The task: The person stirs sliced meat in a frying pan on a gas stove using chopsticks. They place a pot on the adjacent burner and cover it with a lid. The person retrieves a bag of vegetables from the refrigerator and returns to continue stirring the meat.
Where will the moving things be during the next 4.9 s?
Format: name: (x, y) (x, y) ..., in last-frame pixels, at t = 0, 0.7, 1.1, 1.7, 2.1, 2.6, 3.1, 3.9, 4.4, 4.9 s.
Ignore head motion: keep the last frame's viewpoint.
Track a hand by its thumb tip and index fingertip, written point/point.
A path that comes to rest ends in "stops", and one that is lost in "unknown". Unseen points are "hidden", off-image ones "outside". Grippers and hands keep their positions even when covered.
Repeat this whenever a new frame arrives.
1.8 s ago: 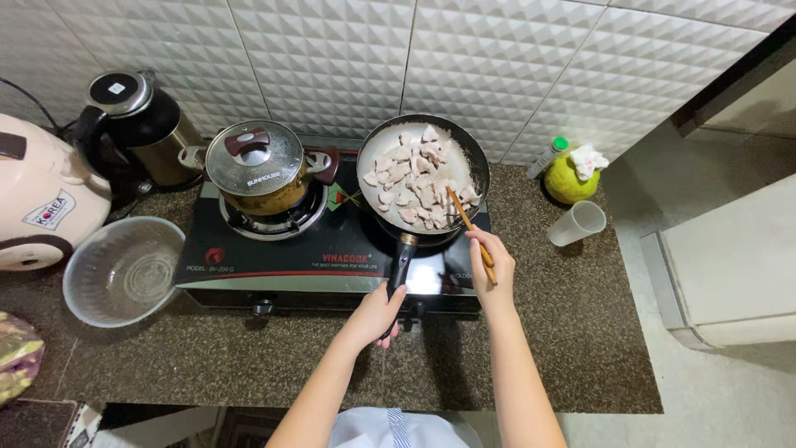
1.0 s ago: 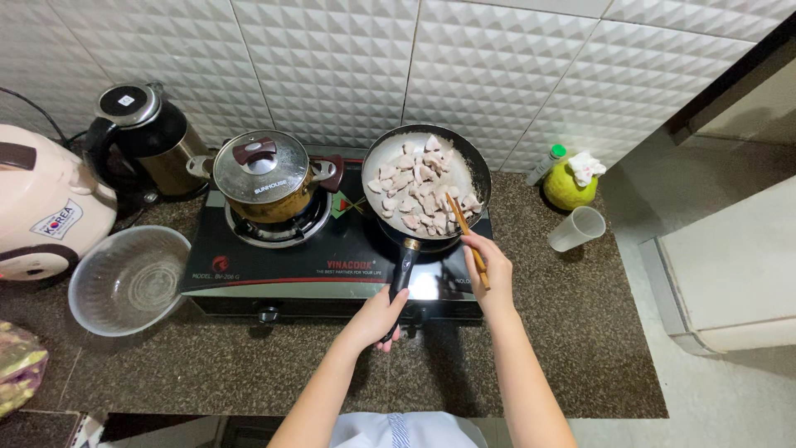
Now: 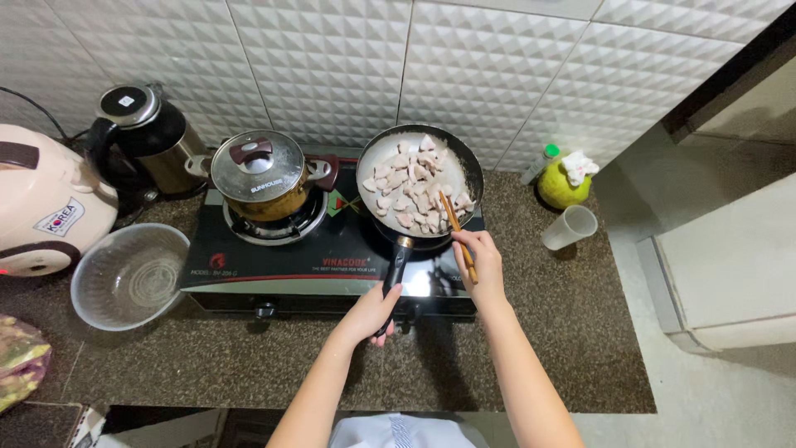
wooden chopsticks: (459, 236) (474, 227) (476, 230) (479, 228) (482, 229) (482, 229) (482, 230) (482, 229) (482, 228) (475, 227)
right hand: (456, 243)/(455, 234) (471, 234)/(469, 225) (476, 232)/(473, 224) (481, 231)/(477, 223) (482, 232)/(478, 223) (483, 232)/(479, 224) (483, 233)/(480, 224) (483, 232)/(480, 224) (484, 231)/(481, 223) (486, 219)/(478, 220)

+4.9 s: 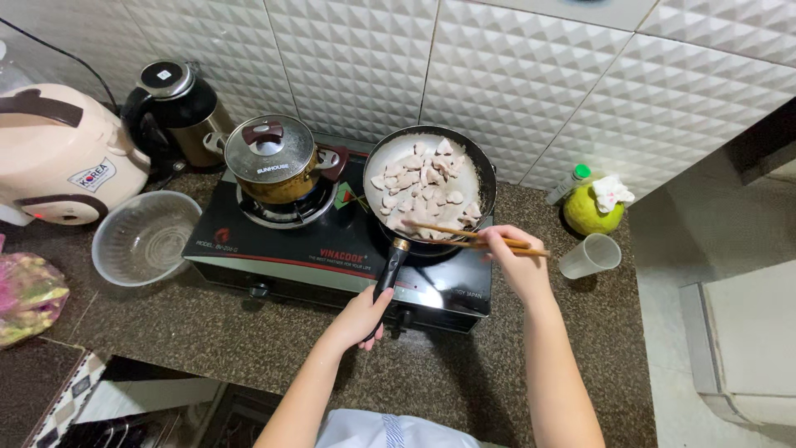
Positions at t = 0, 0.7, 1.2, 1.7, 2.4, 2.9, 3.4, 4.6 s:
wooden chopsticks: (478, 239) (498, 222) (497, 226) (454, 232) (478, 184) (478, 199) (451, 227) (452, 241)
sliced meat pieces: (425, 190) (424, 191) (424, 191) (422, 192) (430, 188) (425, 187) (422, 190) (408, 188)
right hand: (490, 233)/(482, 233) (511, 227)/(508, 224) (508, 231)/(505, 227) (460, 230)/(456, 225) (481, 189)/(483, 183) (482, 206)/(484, 198) (457, 228)/(453, 222) (451, 236)/(447, 231)

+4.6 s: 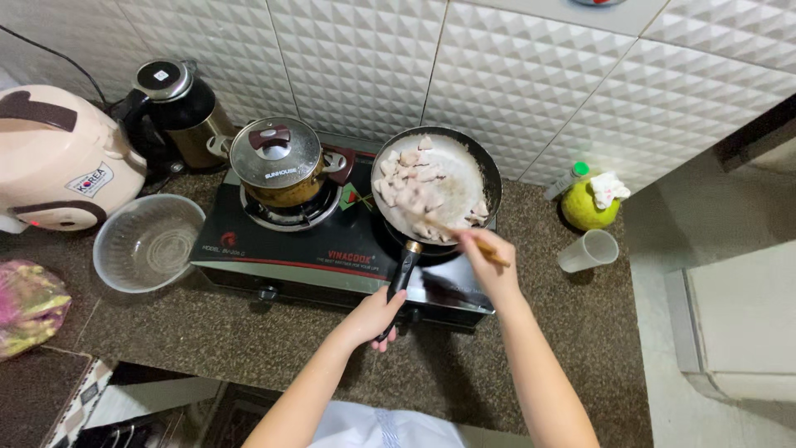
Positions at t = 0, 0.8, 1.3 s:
wooden chopsticks: (465, 240) (489, 241) (480, 215)
left hand: (404, 292)/(398, 293) (393, 308)/(393, 296) (391, 310)/(391, 293)
right hand: (465, 236)/(460, 231) (503, 229)/(494, 233) (480, 215)/(478, 208)

